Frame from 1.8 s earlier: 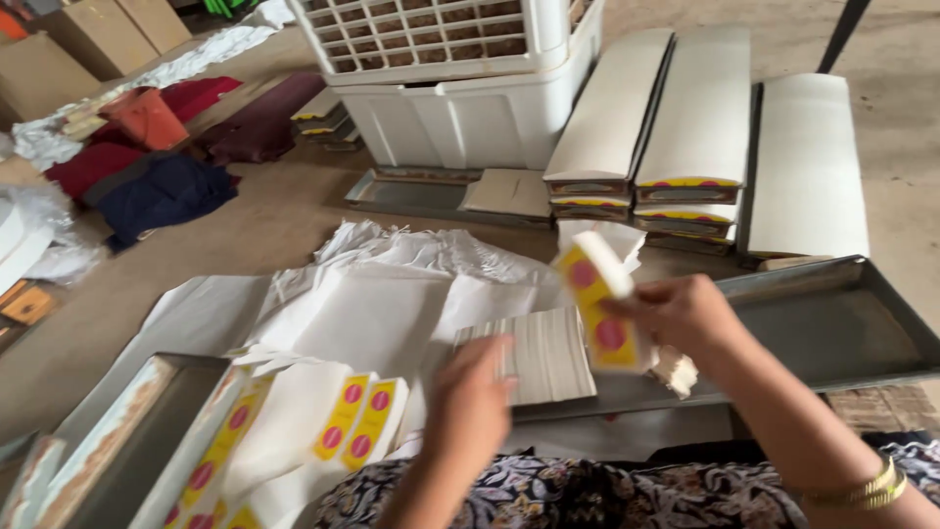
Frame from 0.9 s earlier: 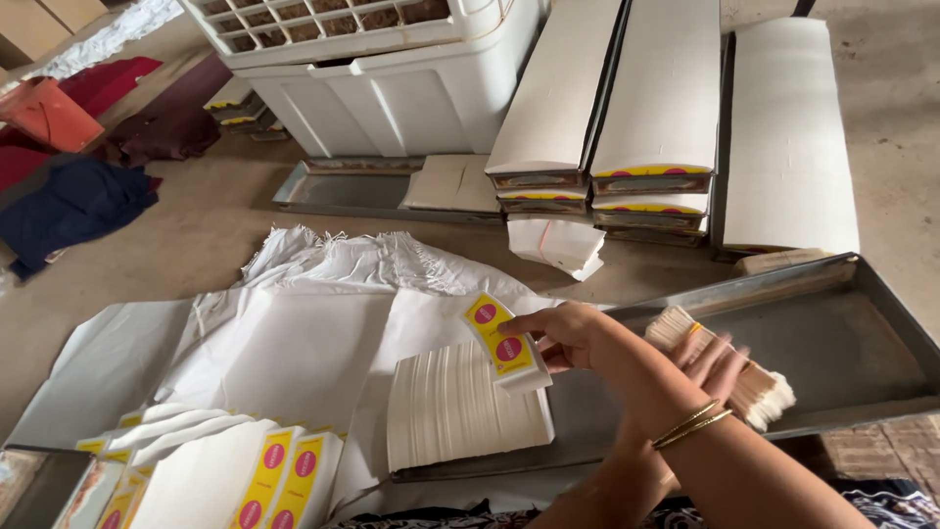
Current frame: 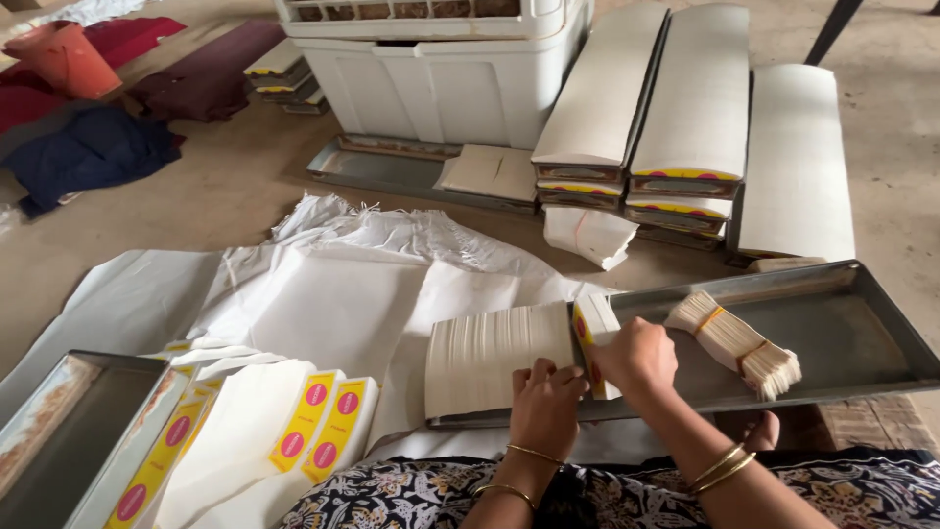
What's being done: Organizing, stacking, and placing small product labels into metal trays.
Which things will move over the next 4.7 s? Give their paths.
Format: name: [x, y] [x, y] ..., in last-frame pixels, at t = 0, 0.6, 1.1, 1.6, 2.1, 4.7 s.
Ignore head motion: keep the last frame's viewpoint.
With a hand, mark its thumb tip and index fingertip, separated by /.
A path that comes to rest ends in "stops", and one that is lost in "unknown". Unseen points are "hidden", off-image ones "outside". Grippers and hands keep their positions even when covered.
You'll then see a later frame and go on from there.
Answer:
stack of yellow and pink labels: [596, 342] [579, 350] [580, 353] [580, 351] [579, 353] [589, 360]
left hand: [573, 396]/[584, 389] [579, 402]/[556, 341] [583, 411]/[549, 341] [571, 410]/[553, 339] [591, 407]/[571, 341] [346, 354]/[347, 361]
right hand: [583, 348]/[621, 350] [586, 308]/[594, 313] [583, 308]/[590, 310] [584, 314]/[586, 315] [583, 315]/[581, 317] [629, 310]/[646, 273]

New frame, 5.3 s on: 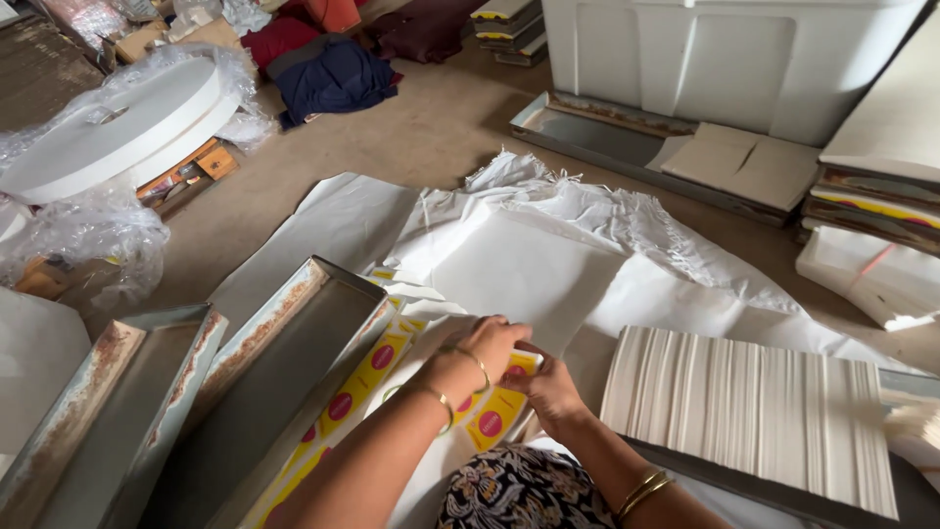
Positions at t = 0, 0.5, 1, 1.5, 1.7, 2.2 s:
stack of yellow and pink labels: [493, 397] [473, 389] [474, 369] [484, 367] [458, 375] [450, 395]
left hand: [500, 363]/[517, 348] [415, 334]/[419, 295] [359, 435]/[342, 388] stops
right hand: [494, 379]/[503, 344] [481, 387]/[487, 361] [478, 385]/[479, 367] [487, 380]/[493, 363] [473, 392]/[474, 362] [467, 395]/[474, 363]

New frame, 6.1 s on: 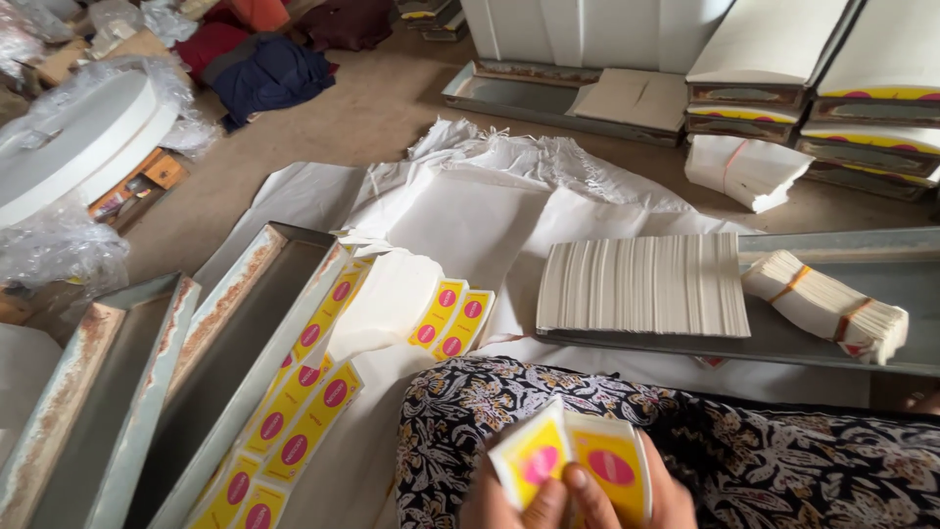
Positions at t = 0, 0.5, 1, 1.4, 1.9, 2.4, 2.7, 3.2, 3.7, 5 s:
stack of yellow and pink labels: [573, 467] [590, 468] [590, 479] [569, 480] [541, 477] [559, 474] [544, 476] [424, 504] [454, 473] [476, 473]
right hand: [584, 476]/[599, 436] [597, 466]/[603, 442] [605, 459]/[604, 426] [582, 462]/[586, 425] [593, 454]/[594, 433] [601, 439]/[564, 441] outside/[536, 438] [488, 506]/[409, 455] [494, 501]/[460, 414] [495, 513]/[476, 426]

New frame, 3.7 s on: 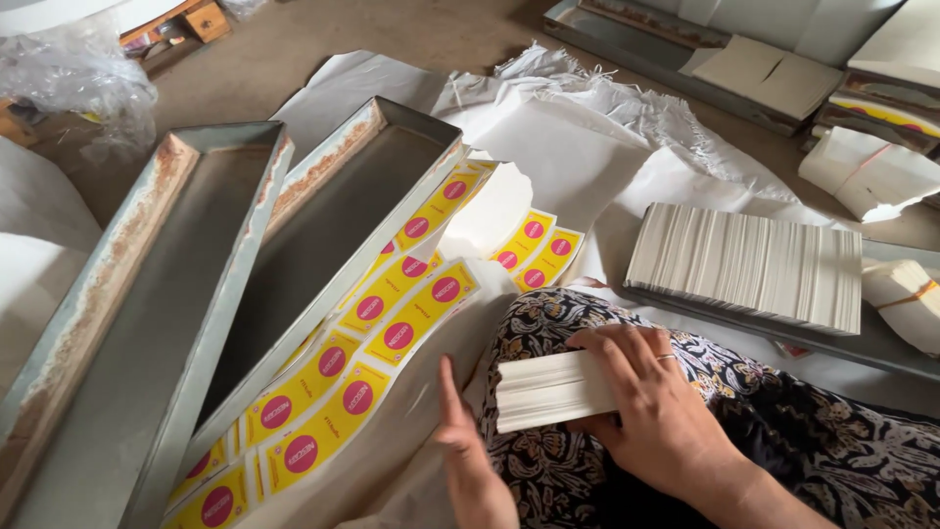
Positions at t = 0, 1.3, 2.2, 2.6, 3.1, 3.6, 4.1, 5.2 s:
stack of yellow and pink labels: [558, 388] [587, 392] [563, 378] [569, 382] [589, 374] [585, 371] [590, 355] outside
left hand: [460, 436]/[463, 364] [595, 438]/[558, 338] [448, 415]/[470, 342] [480, 414]/[489, 340] [624, 346]/[581, 296] [587, 327]/[560, 302] [563, 378]/[574, 303] outside
right hand: [592, 422]/[581, 333] [604, 432]/[598, 348] [572, 413]/[565, 318] [576, 423]/[566, 321] [594, 407]/[598, 342] [573, 417]/[599, 334] [614, 394]/[633, 317] outside

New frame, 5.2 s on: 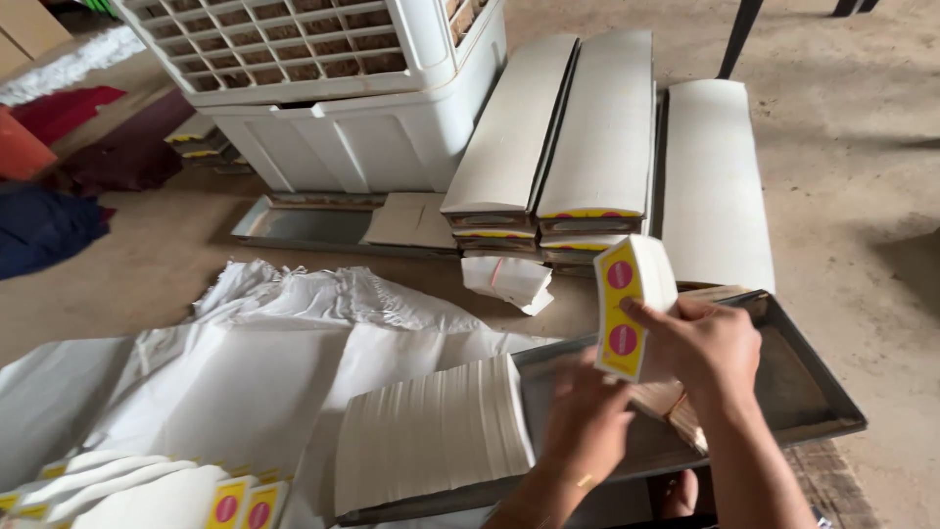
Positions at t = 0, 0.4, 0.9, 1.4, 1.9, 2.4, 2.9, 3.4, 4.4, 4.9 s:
stack of yellow and pink labels: [634, 306] [559, 398] [553, 390] [551, 408] [553, 398] [551, 401] [563, 389] [563, 389] hidden hidden
stack of yellow and pink labels: [245, 506] [245, 506] [245, 506] [245, 506] [245, 506] [245, 506] [245, 506] [245, 506] [248, 515] [200, 520]
left hand: [620, 413]/[635, 380] [527, 432]/[510, 395] [526, 423]/[500, 389] [560, 468]/[519, 395] [561, 411]/[512, 346] [577, 465]/[541, 376] [576, 441]/[552, 376] [267, 438]/[275, 437] [74, 493]/[70, 443] outside/[56, 521]
right hand: [629, 312]/[654, 333] [534, 395]/[594, 394] [519, 394]/[574, 378] [531, 369]/[554, 352] [551, 362]/[552, 348] [561, 387]/[554, 345] [601, 366]/[597, 342] [591, 333]/[589, 314] [245, 499]/[258, 471] outside/[215, 489]

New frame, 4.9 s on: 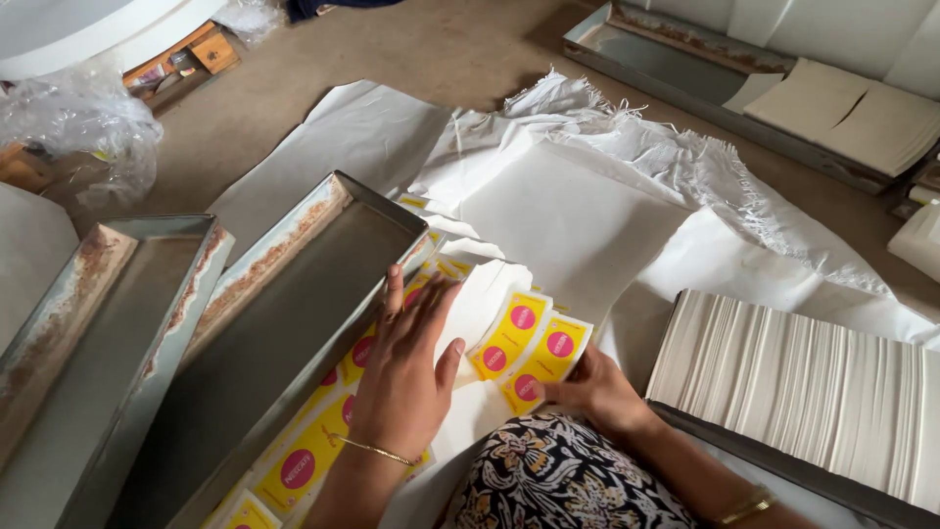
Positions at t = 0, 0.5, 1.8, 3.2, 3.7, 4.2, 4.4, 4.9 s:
stack of yellow and pink labels: [529, 350] [516, 345] [519, 357] outside outside outside outside outside
left hand: [462, 344]/[451, 285] [459, 323]/[458, 281] [447, 326]/[460, 301] outside/[464, 490] outside outside outside outside
right hand: [536, 368]/[533, 324] [511, 354]/[515, 335] [525, 356]/[534, 329] outside/[547, 511] outside outside outside outside

